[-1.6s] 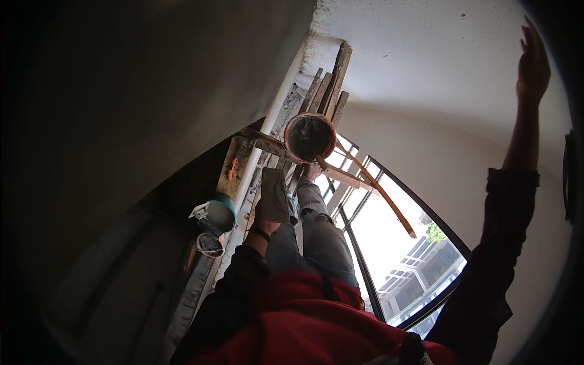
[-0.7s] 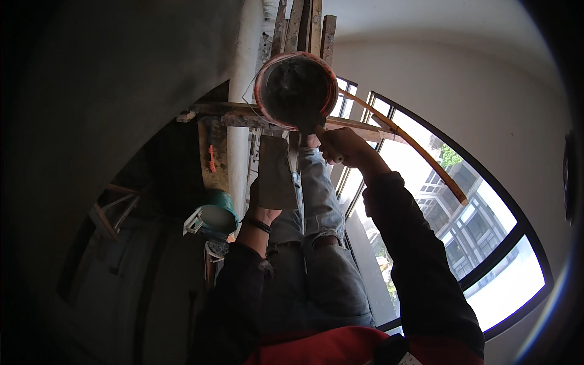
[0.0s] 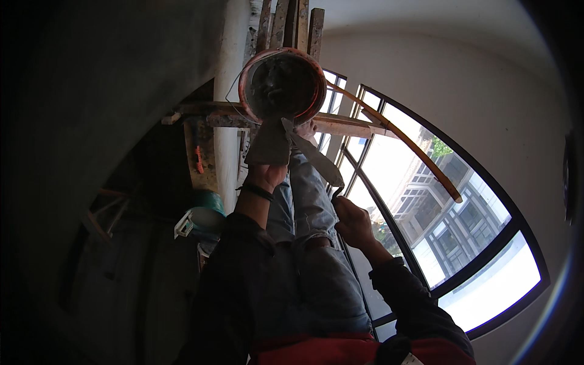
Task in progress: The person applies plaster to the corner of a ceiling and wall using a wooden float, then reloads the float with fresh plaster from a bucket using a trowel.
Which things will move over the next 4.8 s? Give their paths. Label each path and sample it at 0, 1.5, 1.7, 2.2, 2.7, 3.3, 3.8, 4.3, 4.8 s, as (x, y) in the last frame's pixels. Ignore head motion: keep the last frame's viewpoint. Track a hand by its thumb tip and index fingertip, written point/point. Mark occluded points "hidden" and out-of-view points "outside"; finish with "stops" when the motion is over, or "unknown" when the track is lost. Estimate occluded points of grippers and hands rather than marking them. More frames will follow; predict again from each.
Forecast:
rectangular wooden float: (269, 144) (275, 142) (271, 139) (273, 143) (273, 168) (233, 224) (235, 225) (237, 222) (234, 240)
pointed trowel with wooden handle: (327, 173) (321, 179) (342, 170) (318, 127) (323, 125) (308, 114) (314, 118) stops
left hand: (263, 136)/(271, 126) (267, 138)/(277, 133) (263, 135)/(272, 131) (261, 135)/(272, 133) (255, 164)/(269, 160) (244, 225)/(239, 214) (242, 223)/(233, 213) (236, 226)/(232, 219) (239, 237)/(233, 239)
right hand: (339, 223)/(337, 199) (360, 198)/(338, 211) (347, 228)/(344, 209) (322, 167)/(325, 159) (329, 158)/(329, 146) (316, 124)/(308, 106) (296, 200)/(290, 198) (309, 160)/(309, 154) (247, 158)/(251, 152)

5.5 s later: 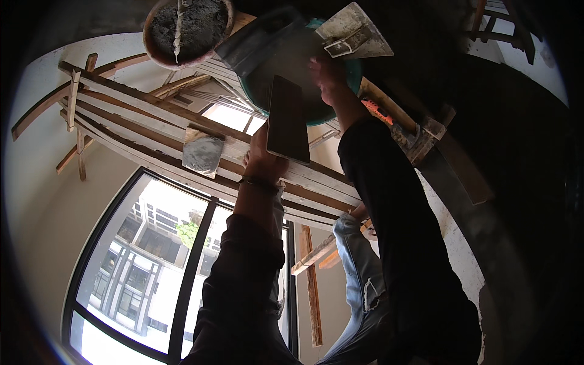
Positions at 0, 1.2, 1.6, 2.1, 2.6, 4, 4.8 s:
rectangular wooden float: (287, 120) (270, 125) (274, 119) (258, 117) (260, 120) (264, 107) (281, 103)
left hand: (288, 142)/(282, 125) (278, 130)/(282, 120) (275, 120)/(278, 116) (261, 126)/(264, 114) (264, 125)/(268, 115) (265, 106)/(271, 98) (279, 103)/(285, 95)
right hand: (309, 58)/(301, 60) (276, 100)/(265, 85) (278, 76)/(281, 69) (282, 66)/(283, 66) (302, 63)/(300, 67) (297, 60)/(292, 66) (291, 54)/(282, 60)

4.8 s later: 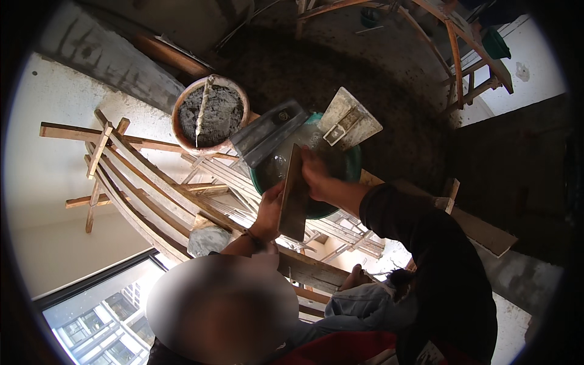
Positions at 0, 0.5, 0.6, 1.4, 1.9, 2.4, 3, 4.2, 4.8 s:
rectangular wooden float: (294, 193) (284, 160) (279, 156) (266, 175) (268, 181) (265, 165) (261, 163) (285, 155) (292, 163)
left hand: (291, 193)/(298, 186) (285, 167)/(278, 148) (282, 162)/(274, 143) (275, 184)/(278, 176) (274, 191)/(273, 179) (274, 172)/(262, 165) (276, 167)/(259, 169) (292, 171)/(279, 165) (297, 182)/(284, 171)
right hand: (303, 147)/(296, 155) (302, 180)/(295, 187) (304, 174)/(298, 184) (297, 161)/(287, 157) (297, 163)/(292, 170) (310, 159)/(307, 160) (299, 175)/(299, 162) (299, 173)/(305, 171) (298, 155)/(305, 157)

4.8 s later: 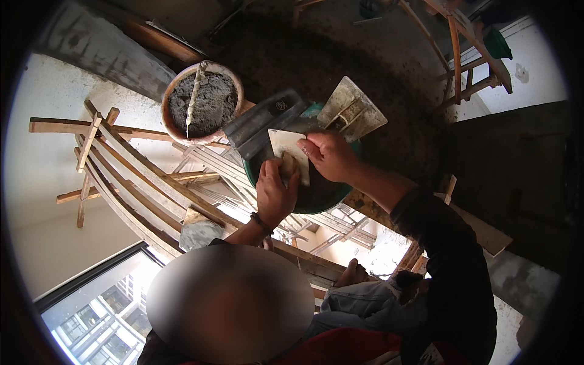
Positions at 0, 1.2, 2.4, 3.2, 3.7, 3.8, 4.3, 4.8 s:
rectangular wooden float: (290, 155) (306, 159) (312, 192) (299, 185) (301, 186) (303, 186) (283, 168) (271, 119)
black plastic float: (263, 121) (263, 121) (263, 121) (263, 121) (263, 121) (263, 121) (257, 88) (304, 148)
left hand: (295, 175)/(282, 163) (296, 178)/(294, 163) (296, 192)/(305, 185) (290, 188)/(286, 177) (290, 191)/(290, 181) (290, 191)/(292, 183) (287, 179)/(277, 170) (273, 137)/(260, 131)
right hand: (298, 147)/(304, 149) (314, 132)/(321, 138) (296, 149)/(294, 160) (307, 150)/(308, 153) (294, 160)/(291, 156) (287, 144)/(286, 136) (256, 89)/(264, 86) (316, 161)/(310, 152)

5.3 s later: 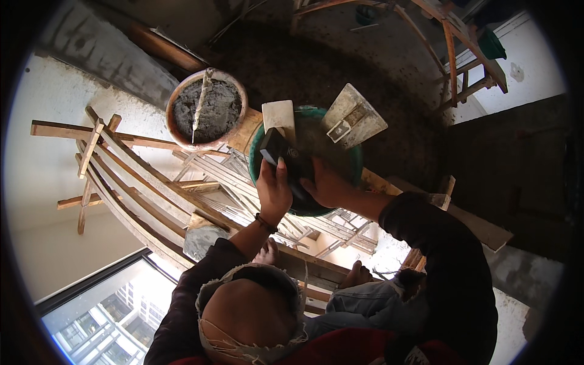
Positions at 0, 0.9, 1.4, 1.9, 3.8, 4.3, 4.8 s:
black plastic float: (288, 165) (277, 164) (266, 159) (266, 155) (395, 133) (458, 140) (462, 282)
left hand: (280, 163)/(275, 154) (269, 165)/(266, 154) (254, 166)/(250, 157) (241, 158)/(240, 149) (305, 205)/(306, 196) (405, 191)/(401, 162) unknown
right hand: (302, 181)/(309, 155) (307, 193)/(310, 152) (303, 160)/(302, 168) (308, 158)/(312, 159) (436, 135)/(434, 115) (498, 148)/(488, 141) (502, 303)/(490, 290)

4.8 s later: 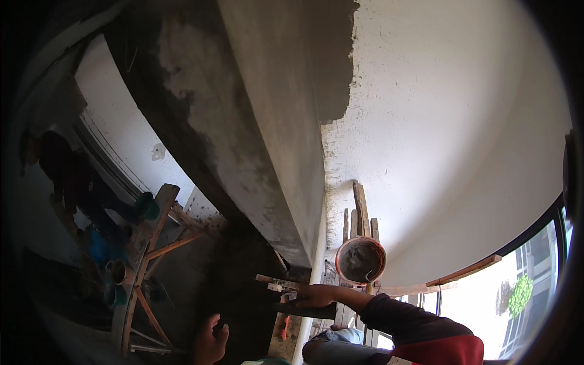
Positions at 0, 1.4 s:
black plastic float: (304, 308) (450, 352)
left hand: (229, 323)/(219, 310) (206, 80)/(173, 64)
right hand: (298, 307)/(299, 300) (454, 339)/(455, 337)

